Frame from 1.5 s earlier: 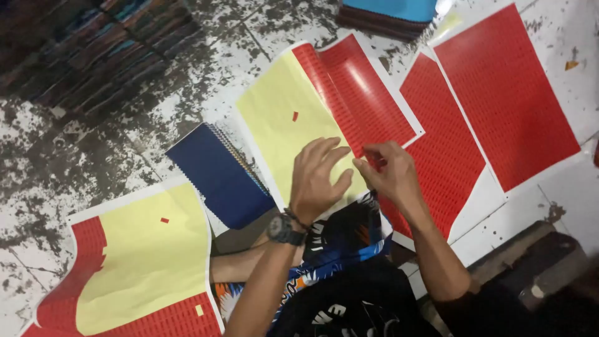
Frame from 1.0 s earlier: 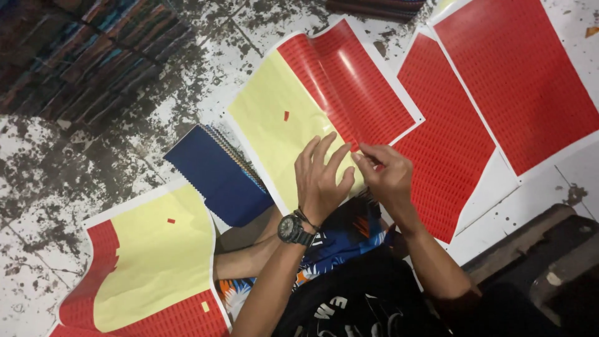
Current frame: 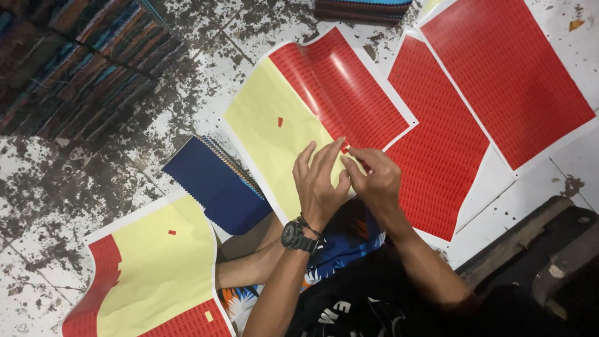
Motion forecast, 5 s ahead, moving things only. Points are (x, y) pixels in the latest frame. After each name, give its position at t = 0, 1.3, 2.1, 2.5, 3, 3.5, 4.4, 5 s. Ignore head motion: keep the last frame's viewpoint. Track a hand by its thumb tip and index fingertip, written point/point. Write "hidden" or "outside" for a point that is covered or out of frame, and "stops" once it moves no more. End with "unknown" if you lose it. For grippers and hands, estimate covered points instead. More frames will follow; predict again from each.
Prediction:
left hand: (346, 173)/(343, 140) (340, 157)/(301, 131) (336, 162)/(303, 131) (329, 154)/(296, 129) (332, 160)/(307, 129) (280, 149)/(276, 125) (280, 139)/(263, 123) (213, 168)/(230, 145)
right hand: (345, 159)/(350, 151) (344, 171)/(346, 146) (336, 165)/(340, 152) (338, 152)/(347, 139) (335, 147)/(338, 143) (304, 189)/(312, 175) (321, 163)/(325, 157) (265, 190)/(266, 177)

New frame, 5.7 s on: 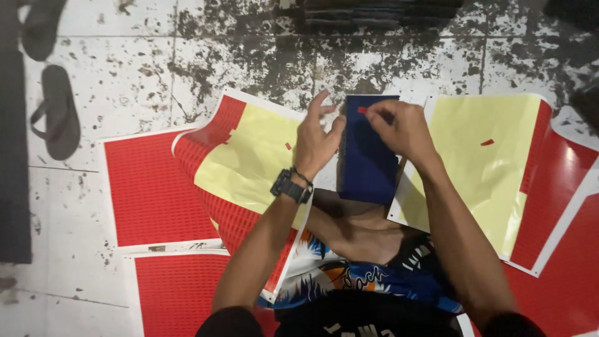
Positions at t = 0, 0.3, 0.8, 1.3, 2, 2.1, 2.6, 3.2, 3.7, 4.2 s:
left hand: (340, 118)/(326, 92) (348, 117)/(348, 107) (350, 117)/(355, 105) (350, 120)/(353, 100) (342, 115)/(348, 90) (343, 117)/(350, 91) (344, 110)/(347, 92) (347, 119)/(356, 106) (334, 111)/(331, 83) (332, 110)/(333, 93)
right hand: (370, 116)/(370, 114) (370, 107)/(368, 107) (366, 107)/(366, 107) (369, 102)/(369, 101) (367, 112)/(364, 107) (365, 113)/(364, 109) (369, 104)/(369, 106) (373, 108)/(378, 95) (374, 107)/(374, 105) (371, 102)/(371, 105)

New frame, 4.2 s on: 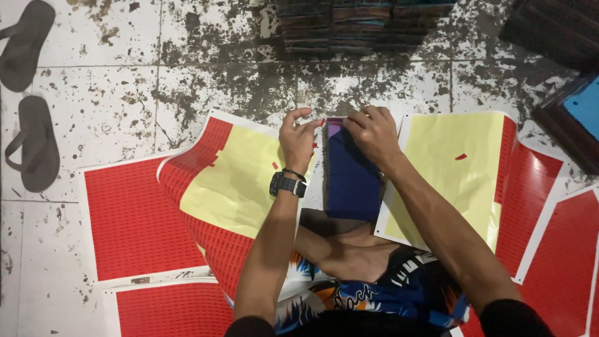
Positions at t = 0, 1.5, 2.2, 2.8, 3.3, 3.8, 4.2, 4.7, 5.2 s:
small red sticker: (323, 123) (332, 132) (333, 122) (335, 123) hidden hidden hidden hidden hidden
small red sticker: (315, 145) hidden hidden hidden (317, 145) (315, 145) (313, 145) (310, 145) (331, 139)
left hand: (309, 128)/(309, 112) (326, 130)/(330, 112) (327, 137)/(331, 124) (322, 136)/(329, 118) (316, 120)/(318, 103) (327, 135)/(328, 132) (329, 136)/(332, 125) (309, 117)/(307, 105) (328, 111)/(334, 104)
right hand: (346, 120)/(346, 122) (341, 135)/(340, 136) (340, 124)/(341, 127) (345, 122)/(348, 123) (339, 136)/(339, 134) (340, 125)/(343, 127) (349, 125)/(355, 115) (346, 145)/(347, 141) (336, 143)/(336, 144)

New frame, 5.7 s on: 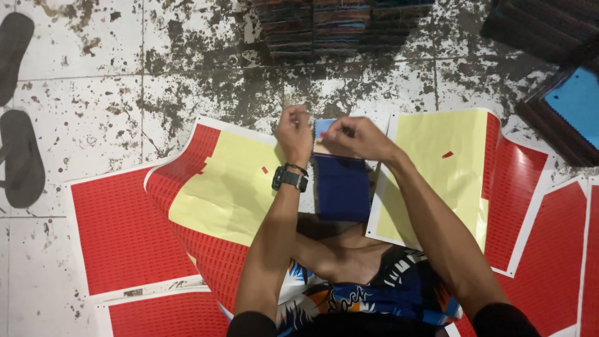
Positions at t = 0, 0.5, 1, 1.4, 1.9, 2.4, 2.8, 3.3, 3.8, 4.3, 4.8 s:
small red sticker: hidden hidden hidden (297, 153) (311, 151) (327, 125) (324, 124) (323, 124) hidden hidden hidden
left hand: (302, 113)/(305, 107) (308, 136)/(313, 128) (316, 138)/(323, 126) (297, 115)/(300, 106) (307, 110)/(320, 107) (312, 132)/(314, 129) (314, 134)/(318, 129) (315, 139)/(318, 128) (314, 129)/(326, 124) (310, 134)/(319, 130) (313, 131)/(321, 131)
right hand: (330, 137)/(329, 137) (328, 128)/(331, 131) (342, 122)/(339, 118) (340, 142)/(341, 140) (318, 151)/(317, 149) (336, 126)/(336, 128) (332, 126)/(333, 128) (341, 120)/(340, 121) (342, 164)/(341, 151) (338, 148)/(337, 127) (349, 195)/(340, 183)

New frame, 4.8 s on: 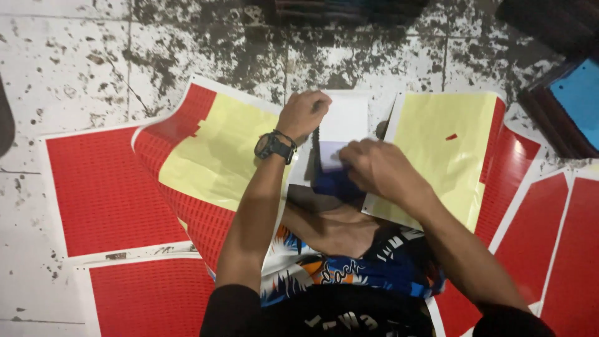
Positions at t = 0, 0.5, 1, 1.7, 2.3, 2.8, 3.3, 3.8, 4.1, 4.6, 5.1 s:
fabric swatch book with navy top: (340, 154) (339, 153) (341, 142) stops
half-peeled red and yellow sticker sheet: (471, 168) (471, 168) (471, 168) (484, 179) (480, 180) stops
left hand: (323, 102)/(330, 103) (321, 119)/(326, 109) (454, 188)/(470, 171) (480, 202)/(488, 178) (472, 200)/(482, 177) (493, 193)/(484, 158) (469, 198)/(476, 155) (473, 199)/(477, 157) (474, 199)/(476, 159) (478, 199)/(479, 162) (491, 188)/(483, 145)
right hand: (354, 172)/(346, 159) (333, 211)/(334, 193) (490, 188)/(494, 182) (482, 192)/(493, 189) (479, 187)/(486, 189) (468, 205)/(483, 186) (475, 184)/(486, 184) (465, 182)/(476, 183) (470, 181)/(478, 182) (474, 181)/(481, 183) (464, 199)/(478, 186)

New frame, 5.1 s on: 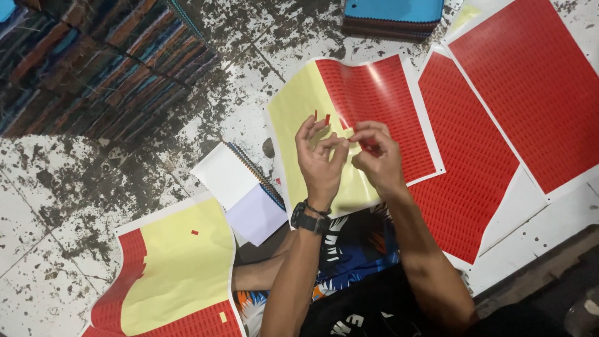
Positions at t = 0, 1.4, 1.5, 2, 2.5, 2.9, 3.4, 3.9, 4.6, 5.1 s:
left hand: (346, 142)/(312, 117) (346, 140)/(308, 114) (347, 145)/(314, 116) (308, 133)/(290, 113) (301, 135)/(296, 113) (335, 139)/(304, 114) (350, 158)/(317, 119) (350, 158)/(318, 120) (231, 161)/(249, 147) (168, 211)/(194, 199)
right hand: (351, 158)/(350, 140) (355, 142)/(352, 132) (349, 141)/(350, 136) (334, 160)/(336, 153) (330, 179)/(336, 172) (353, 131)/(361, 122) (348, 126)/(354, 119) (346, 123)/(348, 122) (280, 175)/(284, 162) (214, 200)/(212, 197)

